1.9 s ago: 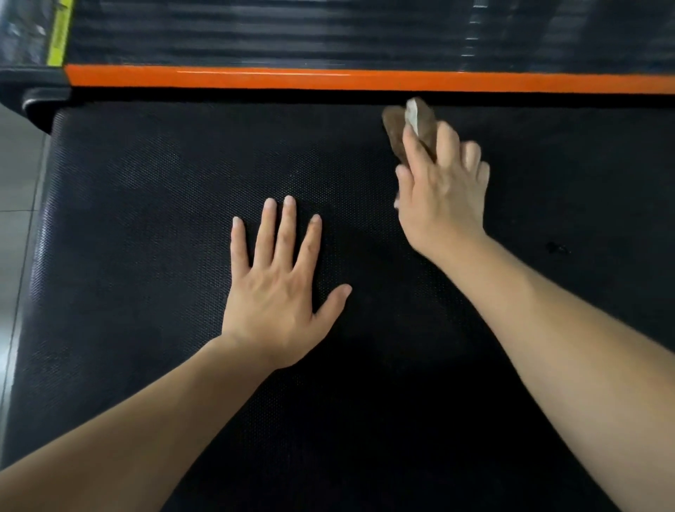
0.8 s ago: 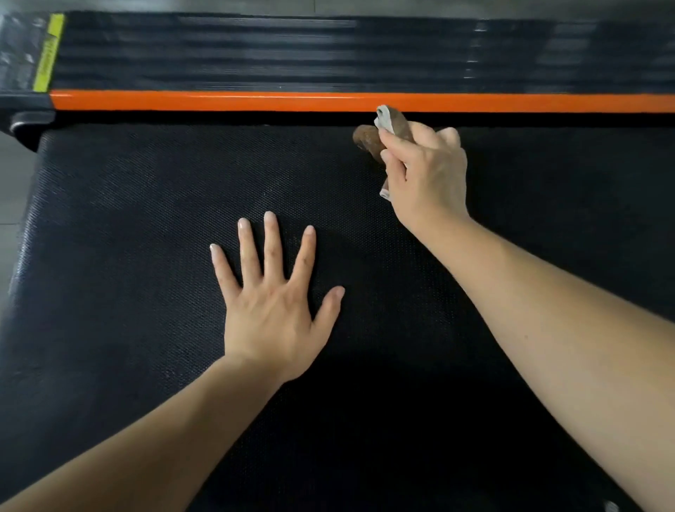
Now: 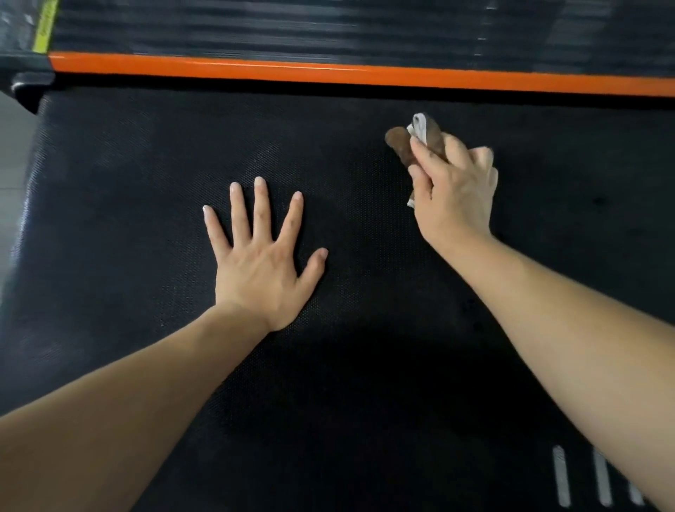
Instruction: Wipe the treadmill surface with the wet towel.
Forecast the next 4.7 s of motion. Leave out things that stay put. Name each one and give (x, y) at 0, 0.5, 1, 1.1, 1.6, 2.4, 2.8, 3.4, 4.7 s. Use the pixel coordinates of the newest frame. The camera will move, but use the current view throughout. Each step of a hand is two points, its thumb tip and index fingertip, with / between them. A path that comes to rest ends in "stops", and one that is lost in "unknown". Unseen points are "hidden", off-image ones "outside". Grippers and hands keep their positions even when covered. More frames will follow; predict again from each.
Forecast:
brown towel with grey trim: (419, 146) (414, 226) (417, 274) (430, 221) (429, 304) (368, 482) outside (380, 511) (471, 286)
left hand: (321, 245)/(292, 191) (343, 278)/(321, 225) (345, 280)/(323, 226) (345, 280)/(321, 227) (352, 367)/(336, 310) (322, 386)/(326, 335) (314, 391)/(322, 339) (321, 391)/(322, 338) (424, 263)/(403, 213)
right hand: (416, 165)/(416, 138) (410, 253)/(411, 214) (430, 301)/(414, 264) (433, 252)/(426, 217) (432, 336)/(426, 296) (391, 505)/(351, 485) outside outside (490, 301)/(467, 279)

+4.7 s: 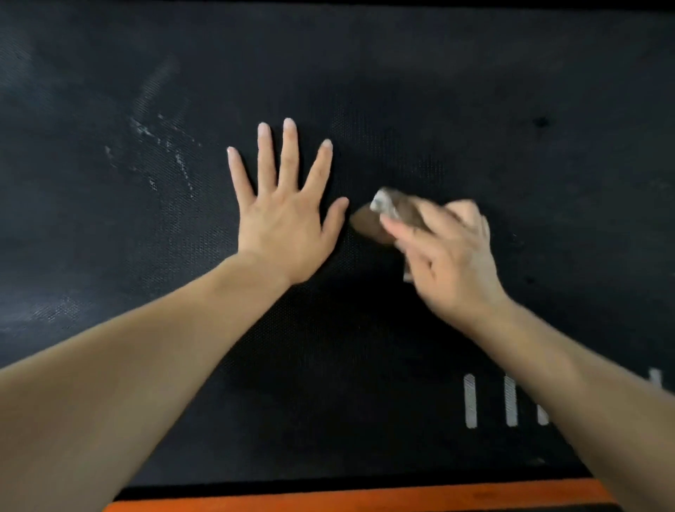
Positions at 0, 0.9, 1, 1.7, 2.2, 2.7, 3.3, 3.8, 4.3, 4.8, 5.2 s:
brown towel with grey trim: (389, 219) (408, 92) (378, 50) (453, 14) (476, 32) (403, 157) (435, 183) (489, 169) (517, 199) (475, 266) (528, 275)
left hand: (340, 195)/(320, 141) (351, 180)/(326, 127) (352, 179)/(327, 126) (373, 178)/(333, 126) (373, 180)/(339, 126) (373, 207)/(343, 153) (380, 241)/(347, 185) (379, 270)/(345, 215) (372, 316)/(346, 255) (369, 315)/(345, 255) (371, 345)/(347, 286)
right hand: (407, 234)/(386, 212) (411, 119)/(404, 92) (383, 78)/(376, 47) (458, 34)/(449, 10) (474, 52)/(467, 30) (417, 177)/(399, 158) (457, 197)/(438, 183) (489, 187)/(477, 166) (512, 219)/(504, 196) (470, 292)/(457, 272) (520, 298)/(508, 275)

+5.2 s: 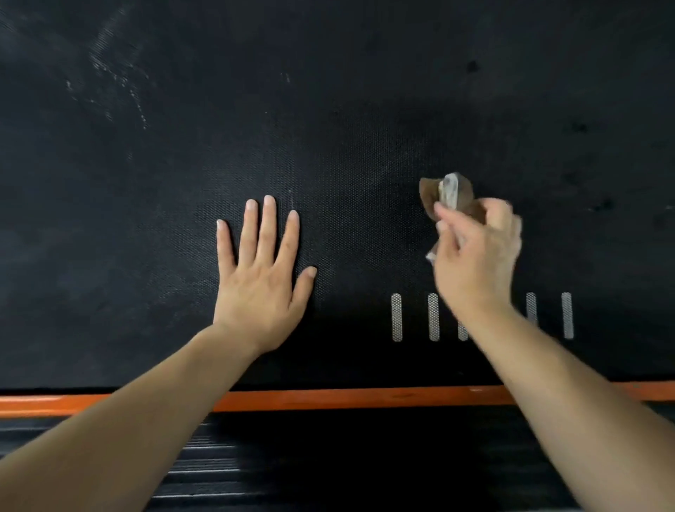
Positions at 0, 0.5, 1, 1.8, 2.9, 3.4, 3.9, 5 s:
brown towel with grey trim: (450, 203) (392, 273) (380, 325) (485, 195) (449, 142) (482, 54) (501, 2) outside
left hand: (307, 265)/(287, 213) (310, 265)/(287, 212) (323, 258)/(294, 209) (374, 216)/(352, 170) (387, 164)/(359, 129) (396, 114)/(376, 71) stops
right hand: (444, 225)/(435, 205) (390, 295)/(378, 280) (386, 341)/(368, 335) (482, 222)/(469, 201) (461, 153)/(446, 149) (484, 72)/(472, 60) (499, 20)/(491, 4) outside

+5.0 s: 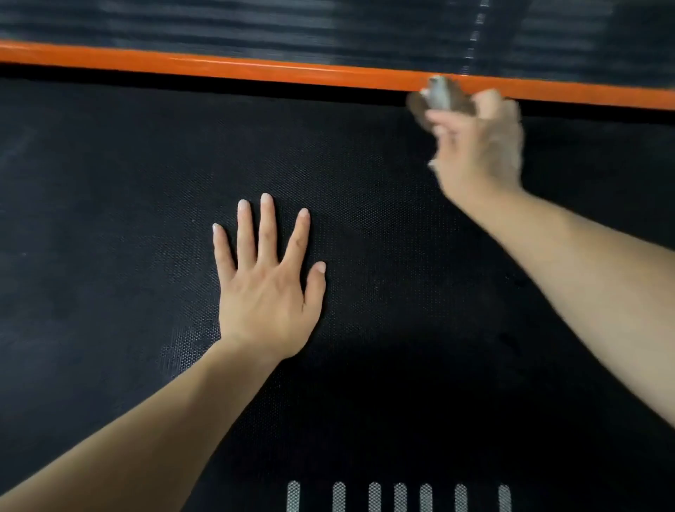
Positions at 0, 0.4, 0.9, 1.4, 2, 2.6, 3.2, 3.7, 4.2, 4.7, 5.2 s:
brown towel with grey trim: (441, 107) (485, 115) (503, 138) (493, 204) (449, 320) (543, 285) (523, 359) (480, 461) outside outside outside
left hand: (315, 261)/(297, 213) (360, 282)/(344, 229) (381, 299)/(360, 245) (382, 298)/(362, 243) (381, 301)/(358, 245) (405, 396)/(375, 333) (415, 419)/(385, 352) (411, 441)/(389, 373) (415, 464)/(391, 392) (389, 462)/(381, 398) (396, 467)/(382, 401)
right hand: (441, 133)/(433, 114) (481, 137)/(471, 118) (495, 160)/(487, 140) (493, 230)/(480, 208) (460, 351)/(439, 326) (537, 307)/(524, 279) (523, 393)/(508, 356) (493, 489)/(467, 460) outside outside outside

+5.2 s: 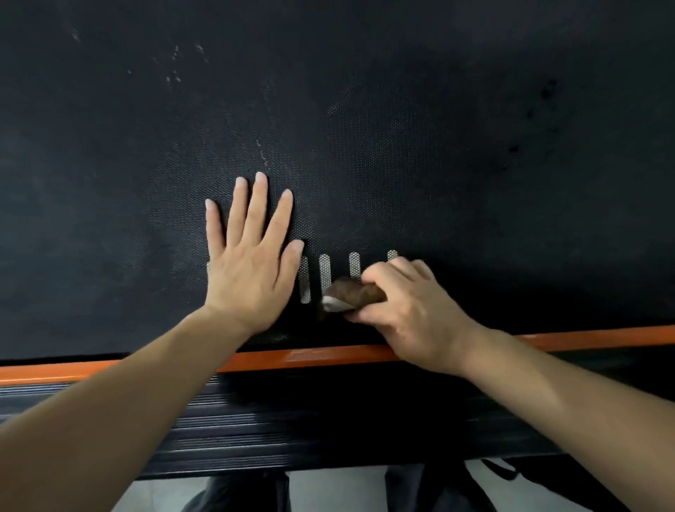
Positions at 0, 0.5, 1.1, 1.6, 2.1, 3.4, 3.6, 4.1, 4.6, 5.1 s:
brown towel with grey trim: (352, 298) (450, 239) (474, 123) outside outside outside outside outside outside outside
left hand: (293, 237)/(283, 192) (380, 195)/(366, 148) (387, 174)/(370, 126) (391, 97)/(367, 47) (391, 95)/(368, 48) (402, 37)/outside (402, 37)/outside (409, 32)/outside (480, 65)/(456, 16) (483, 66)/(457, 16)
right hand: (363, 314)/(352, 320) (457, 254)/(437, 244) (478, 142)/(464, 127) (501, 18)/(496, 0) outside outside outside outside outside outside

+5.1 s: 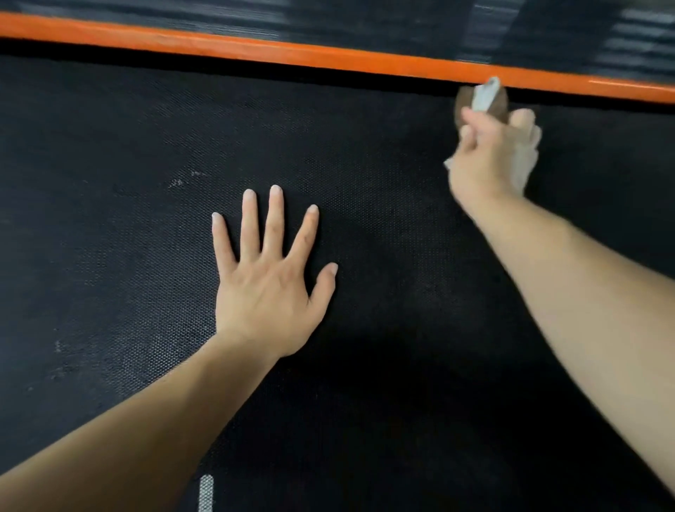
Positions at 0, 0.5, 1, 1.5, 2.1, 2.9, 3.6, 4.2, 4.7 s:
brown towel with grey trim: (482, 111) (416, 173) (387, 227) (432, 233) (424, 277) (436, 297) (494, 309) (409, 418) (385, 470)
left hand: (328, 263)/(307, 209) (327, 262)/(307, 207) (327, 262)/(307, 206) (328, 263)/(307, 208) (362, 317)/(348, 263) (361, 325)/(353, 270) (371, 333)/(366, 283) (368, 394)/(366, 337) (325, 441)/(319, 377)
right hand: (471, 129)/(469, 110) (413, 197)/(405, 172) (389, 251)/(375, 228) (430, 257)/(421, 229) (427, 302)/(414, 279) (444, 321)/(430, 299) (483, 336)/(476, 308) (411, 459)/(393, 424) (408, 494)/(377, 481)

